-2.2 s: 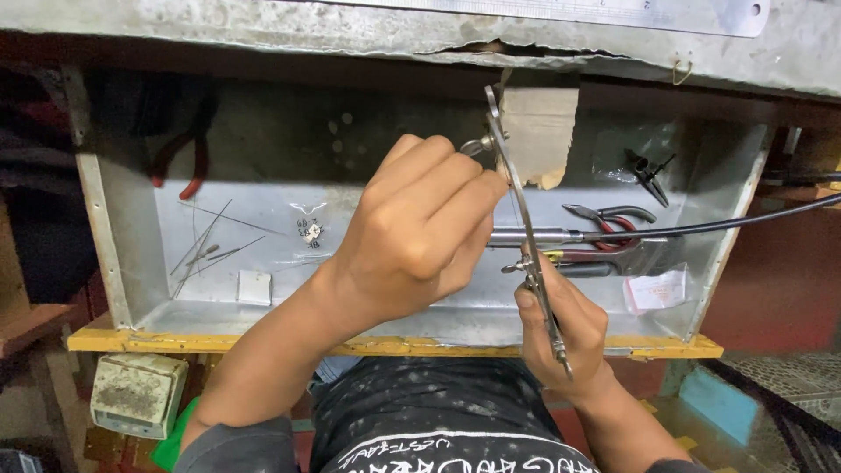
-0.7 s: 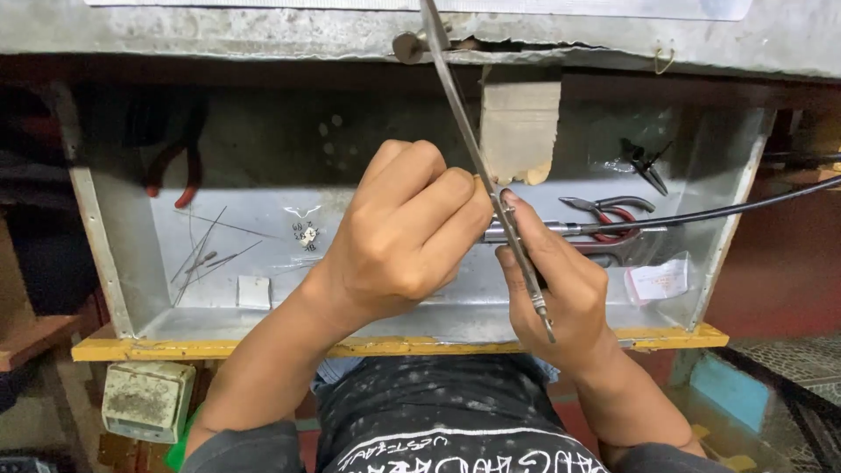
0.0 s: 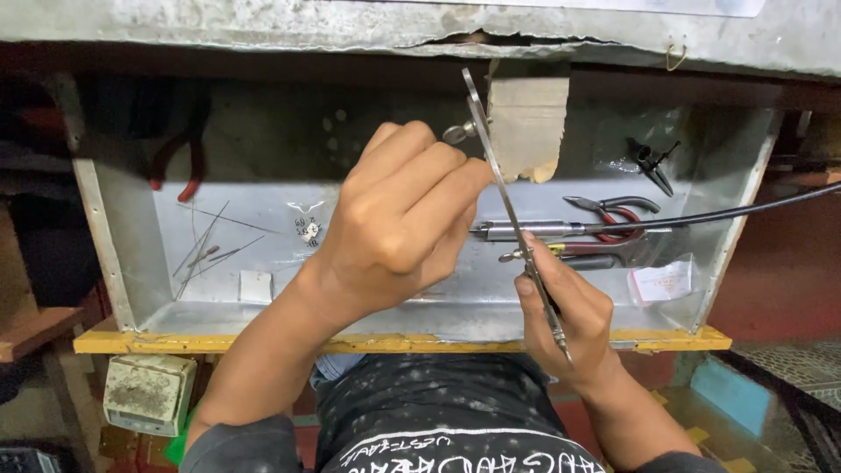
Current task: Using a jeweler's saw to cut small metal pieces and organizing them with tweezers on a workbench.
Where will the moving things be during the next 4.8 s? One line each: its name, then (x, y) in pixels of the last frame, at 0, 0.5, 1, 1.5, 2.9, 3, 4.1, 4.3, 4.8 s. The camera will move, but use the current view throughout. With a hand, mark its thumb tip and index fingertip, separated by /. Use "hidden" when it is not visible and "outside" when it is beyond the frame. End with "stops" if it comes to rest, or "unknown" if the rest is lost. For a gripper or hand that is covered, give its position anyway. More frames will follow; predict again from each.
jeweler's saw: (514, 221) (521, 230) (513, 234) (497, 186) (498, 193) (502, 199) (521, 234) (495, 212) (501, 200)
left hand: (469, 170)/(475, 186) (474, 183)/(480, 189) (473, 179)/(478, 197) (479, 184)/(467, 209) (503, 179)/(471, 217) (502, 183)/(481, 204) (475, 184)/(472, 200) (487, 183)/(460, 221) (477, 187)/(479, 193)
right hand: (524, 280)/(531, 240) (524, 290)/(529, 247) (524, 291)/(532, 253) (511, 245)/(518, 205) (515, 252)/(517, 210) (518, 258)/(519, 215) (527, 292)/(531, 251) (521, 272)/(527, 230) (517, 261)/(521, 221)

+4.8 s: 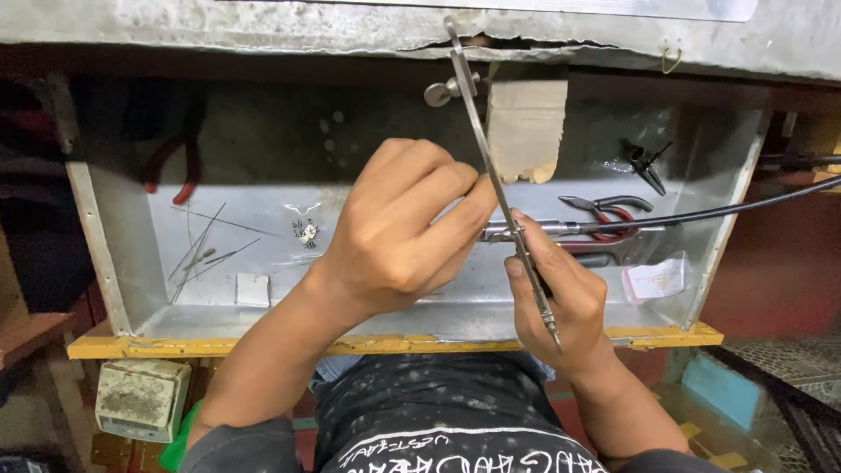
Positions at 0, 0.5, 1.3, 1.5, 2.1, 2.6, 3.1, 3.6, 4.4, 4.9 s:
jeweler's saw: (502, 200) (508, 205) (530, 225) (532, 233) (516, 221) (486, 182) (504, 193) (523, 221) (538, 249) (519, 199)
left hand: (485, 187)/(485, 193) (492, 171)/(464, 216) (489, 187)/(482, 199) (487, 189)/(484, 185) (493, 178)/(448, 239) (498, 187)/(478, 211) (495, 185)/(469, 219) (489, 195)/(492, 199) (354, 156)/(405, 170) (428, 163)/(423, 171)
right hand: (519, 260)/(522, 220) (520, 261)/(520, 219) (526, 290)/(533, 250) (524, 291)/(531, 252) (524, 277)/(532, 241) (512, 238)/(519, 200) (519, 257)/(520, 217) (525, 278)/(532, 240) (574, 228)/(566, 208) (639, 180)/(673, 191)

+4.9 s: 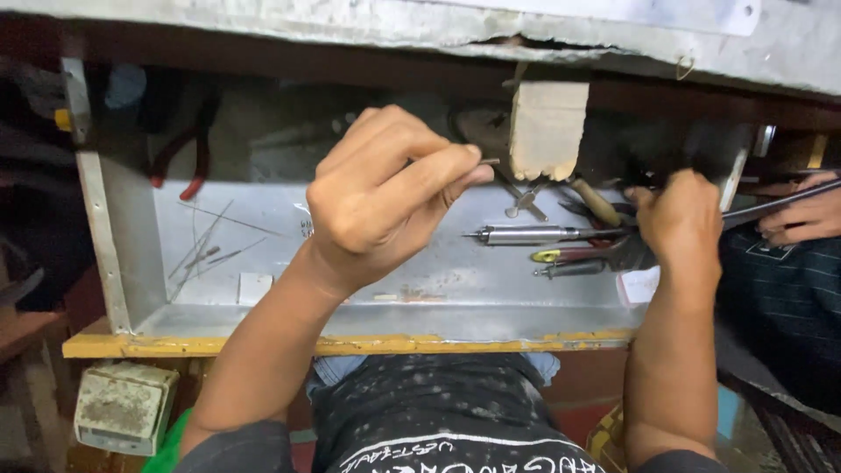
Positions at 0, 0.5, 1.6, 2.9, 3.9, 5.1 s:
small metal rod: (490, 162) (535, 152) (531, 135) (538, 130) (571, 188) (550, 153)
metal spring divider: hidden hidden (746, 115) (685, 121) (806, 223) (680, 210)
left hand: (478, 150)/(474, 157) (525, 138)/(517, 155) (516, 129)/(515, 139) (520, 128)/(520, 137) (555, 190)/(568, 197) (535, 156)/(537, 166)
right hand: (636, 188)/(667, 199) (621, 193)/(659, 199) (611, 134)/(659, 120) (572, 132)/(585, 141) (695, 205)/(688, 184) (616, 196)/(627, 182)

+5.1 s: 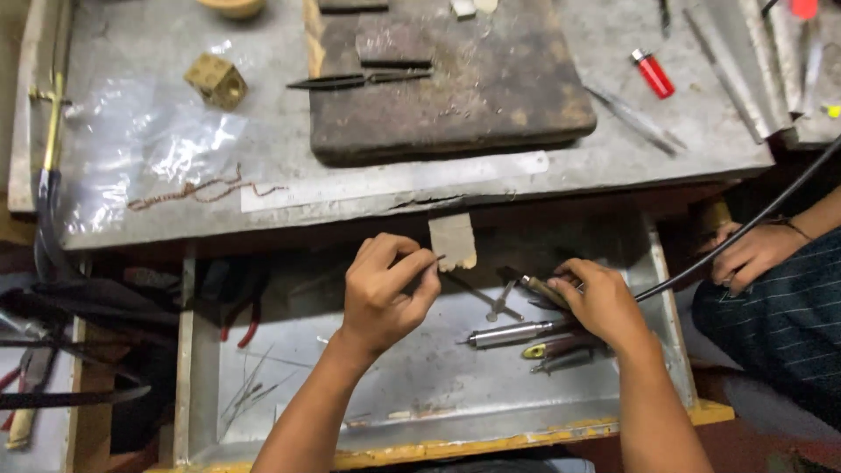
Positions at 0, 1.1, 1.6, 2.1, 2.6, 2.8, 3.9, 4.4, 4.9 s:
jeweler's saw: (499, 305) (578, 334) (578, 270) (544, 233) (468, 289) (451, 285) (441, 290) (446, 295) (452, 307)
metal spring divider: (576, 282) (578, 258) stops
right hand: (555, 287)/(560, 275) (579, 328)/(580, 313) (474, 293)/(497, 284) (454, 257)/(484, 250) (475, 323)/(471, 294) (468, 319)/(464, 292) (464, 312)/(457, 289) (470, 325)/(465, 300) (475, 332)/(469, 306)

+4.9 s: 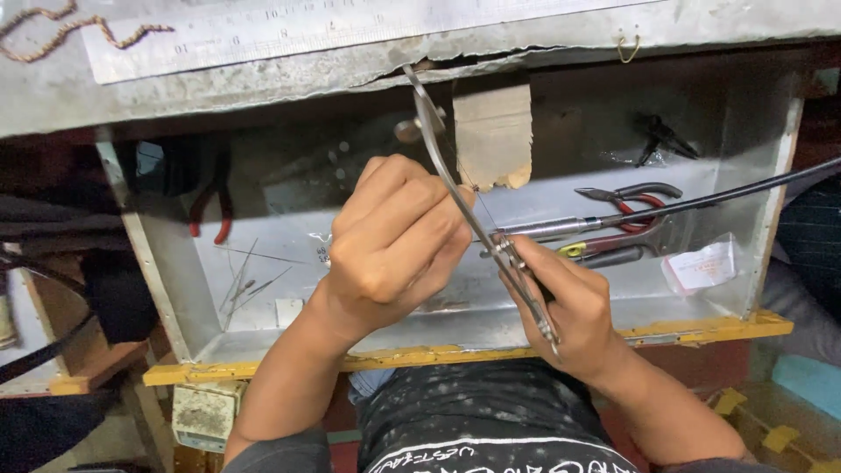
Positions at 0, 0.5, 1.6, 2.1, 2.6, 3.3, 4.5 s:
jeweler's saw: (473, 223) (486, 244) (490, 248) (475, 250) (475, 248) (490, 240) (463, 218)
left hand: (462, 198)/(446, 228) (465, 194)/(439, 234) (467, 195)/(443, 235) (486, 199)/(483, 203) (459, 209)/(487, 214) (439, 200)/(441, 221) (450, 192)/(459, 202)
right hand: (504, 273)/(501, 238) (518, 281)/(514, 245) (526, 282)/(519, 246) (528, 290)/(529, 249) (531, 287)/(524, 247) (536, 298)/(518, 256) (524, 264)/(507, 224)

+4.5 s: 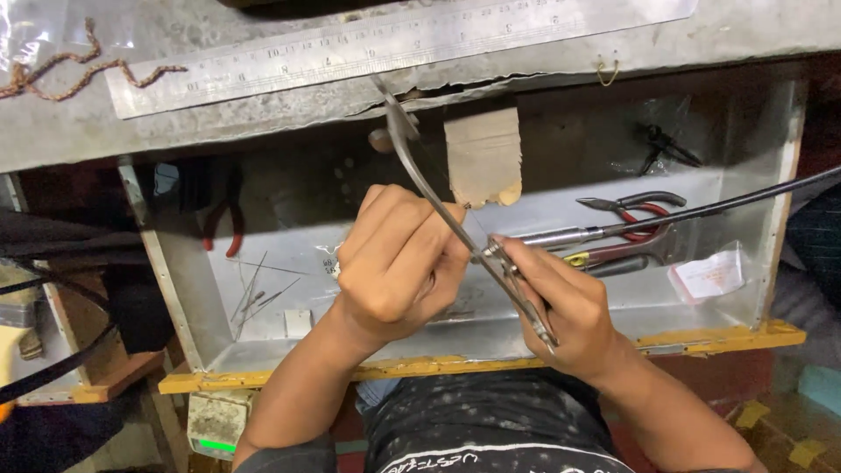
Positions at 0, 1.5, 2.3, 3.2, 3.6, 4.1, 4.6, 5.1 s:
jeweler's saw: (463, 234) (470, 244) (464, 258) (456, 259) (461, 248) (507, 234) (501, 239) (494, 235)
small metal rod: (467, 206) hidden (448, 209) stops
red-handled cutters: (225, 221) (225, 221) (225, 221) (225, 221) (225, 221) (259, 223) (310, 227) (377, 245)
red-handled pliers: (643, 221) (643, 221) (643, 221) (657, 203) (624, 225) (602, 209) stops
black-handled pliers: (626, 204) (626, 204) (626, 204) (648, 172) (634, 167) stops
rotary handpiece with flexible shaft: (545, 240) (545, 240) (601, 230) (557, 293) stops
left hand: (444, 215)/(453, 223) (380, 255)/(346, 229) (604, 252)/(596, 241) (676, 187)/(652, 184) (622, 223)/(626, 193) (240, 235)/(236, 237) (307, 258)/(296, 258) (399, 224)/(406, 220)
right hand: (522, 278)/(506, 239) (543, 305)/(528, 269) (556, 312)/(536, 272) (553, 315)/(536, 271) (536, 315)/(523, 275) (517, 313)/(513, 269) stops

